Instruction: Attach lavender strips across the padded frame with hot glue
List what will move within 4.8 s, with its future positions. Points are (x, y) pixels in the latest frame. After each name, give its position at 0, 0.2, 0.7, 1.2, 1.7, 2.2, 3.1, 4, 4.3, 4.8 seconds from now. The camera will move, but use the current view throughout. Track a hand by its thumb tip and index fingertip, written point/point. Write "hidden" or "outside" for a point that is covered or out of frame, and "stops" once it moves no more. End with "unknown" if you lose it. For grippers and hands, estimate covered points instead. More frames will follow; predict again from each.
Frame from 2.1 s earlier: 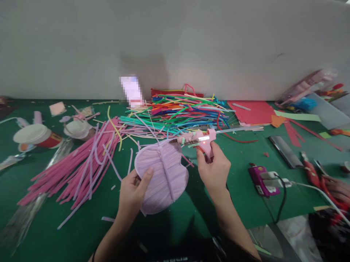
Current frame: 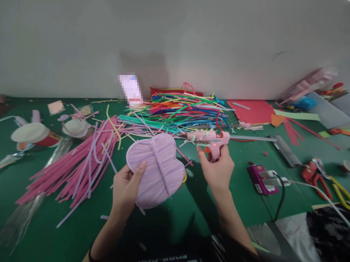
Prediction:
lavender butterfly-shaped padded frame: (156, 170) (159, 166) (158, 160) (157, 161) (157, 161) (157, 160) (158, 160) (156, 160) (156, 159) (154, 158)
pink hot glue gun: (211, 139) (206, 148) (196, 150) (191, 149) (192, 149) (193, 150) (196, 152) (195, 155) stops
left hand: (146, 162)/(146, 160) (146, 161)/(146, 154) (147, 161)/(146, 152) (148, 162)/(146, 154) (147, 162)/(145, 153) (147, 161)/(145, 153) (147, 160)/(146, 152) (146, 160)/(143, 151) (145, 159)/(143, 151) (143, 159)/(141, 152)
right hand: (199, 148)/(209, 147) (194, 151)/(197, 151) (184, 156)/(182, 154) (184, 156)/(184, 162) (186, 156)/(186, 162) (187, 158)/(187, 164) (191, 162)/(187, 169) (192, 164)/(188, 170) (191, 165)/(188, 170) (189, 165)/(186, 171)

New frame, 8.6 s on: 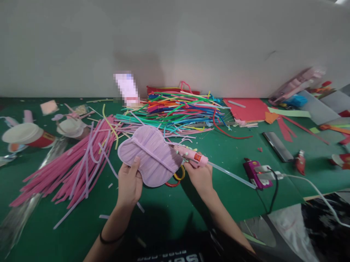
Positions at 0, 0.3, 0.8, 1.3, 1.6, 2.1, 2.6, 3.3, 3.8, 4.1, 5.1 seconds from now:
lavender butterfly-shaped padded frame: (150, 155) (149, 155) (149, 155) (148, 155) (148, 155) (145, 151) (130, 108) (119, 97) (116, 91) (113, 90) (112, 89)
pink hot glue gun: (191, 155) (192, 155) (195, 156) (197, 156) (198, 156) (206, 147) (228, 100) (216, 96) (202, 108) (193, 115) (189, 117)
left hand: (139, 156)/(136, 150) (138, 156)/(136, 151) (138, 156)/(136, 150) (137, 156)/(135, 150) (138, 157)/(135, 151) (128, 150)/(130, 146) (97, 102)/(119, 100) (121, 128)/(110, 103) (118, 115)/(99, 86) (115, 116)/(92, 85) (117, 118)/(93, 83)
right hand: (187, 162)/(185, 168) (190, 163)/(186, 168) (191, 163)/(188, 169) (193, 164)/(187, 166) (194, 165)/(188, 167) (193, 156)/(191, 151) (210, 109)/(203, 118) (198, 107)/(200, 117) (188, 120)/(192, 125) (183, 127)/(181, 124) (183, 129)/(180, 126)

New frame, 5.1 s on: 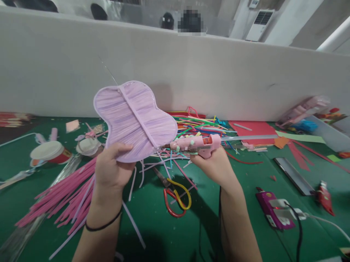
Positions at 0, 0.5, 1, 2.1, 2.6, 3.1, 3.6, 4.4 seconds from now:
lavender butterfly-shaped padded frame: (134, 121) (134, 120) (134, 120) (128, 119) (121, 117) (127, 119) (135, 121) (137, 121)
pink hot glue gun: (198, 144) (201, 142) (205, 140) (211, 132) (225, 119) (212, 129) (201, 133) (204, 132)
left hand: (134, 145)/(119, 117) (135, 144)/(120, 117) (135, 146)/(120, 118) (132, 143)/(117, 117) (127, 144)/(109, 116) (130, 145)/(115, 119) (137, 150)/(124, 121) (138, 149)/(125, 118)

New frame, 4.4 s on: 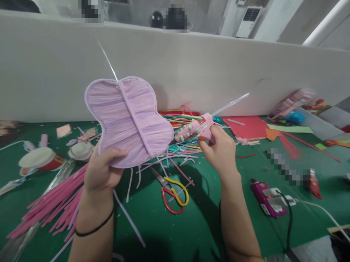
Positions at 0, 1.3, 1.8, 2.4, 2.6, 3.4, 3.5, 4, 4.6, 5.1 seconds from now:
lavender butterfly-shaped padded frame: (128, 122) (134, 124) (137, 127) (136, 127) (136, 126) (136, 127) (135, 127) (134, 127) (135, 127) (113, 145)
pink hot glue gun: (197, 129) (207, 124) (209, 123) (208, 124) (208, 124) (191, 132) (190, 132) (192, 131) (197, 129) (212, 139)
left hand: (130, 149)/(116, 119) (135, 152)/(119, 119) (135, 152)/(123, 121) (134, 153)/(122, 121) (134, 153)/(121, 121) (135, 144)/(124, 120) (135, 144)/(125, 120) (132, 145)/(124, 121) (133, 145)/(121, 120) (103, 170)/(92, 139)
right hand: (202, 138)/(204, 136) (209, 133)/(211, 131) (211, 130)/(214, 132) (210, 132)/(213, 132) (211, 132)/(213, 133) (192, 142)/(204, 147) (192, 142)/(202, 147) (194, 140)/(202, 146) (197, 140)/(208, 144) (208, 146)/(215, 148)

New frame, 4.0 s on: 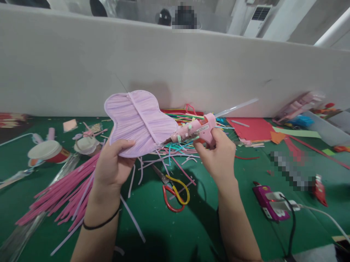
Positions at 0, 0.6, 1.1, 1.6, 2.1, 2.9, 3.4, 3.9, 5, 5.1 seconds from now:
lavender butterfly-shaped padded frame: (139, 124) (140, 124) (118, 140) outside (21, 230) (144, 207) (138, 204) stops
pink hot glue gun: (197, 130) (202, 129) (216, 140) (211, 176) (217, 181) stops
long lavender pipe cleaner: (126, 206) (126, 206) (126, 206) (126, 206) (152, 223) (184, 229) outside (174, 258) (175, 253) (175, 253)
left hand: (138, 141)/(129, 117) (138, 141)/(127, 116) (108, 164)/(98, 134) outside outside (123, 212)/(124, 183) (115, 219)/(115, 195) (123, 241)/(128, 220) (126, 236)/(127, 221) (119, 239)/(125, 224)
right hand: (199, 140)/(207, 145) (202, 139)/(212, 145) (212, 147)/(219, 148) (205, 182)/(214, 181) (120, 188)/(121, 185) (189, 255)/(185, 248) outside outside (157, 255)/(156, 257) (158, 255)/(156, 256)

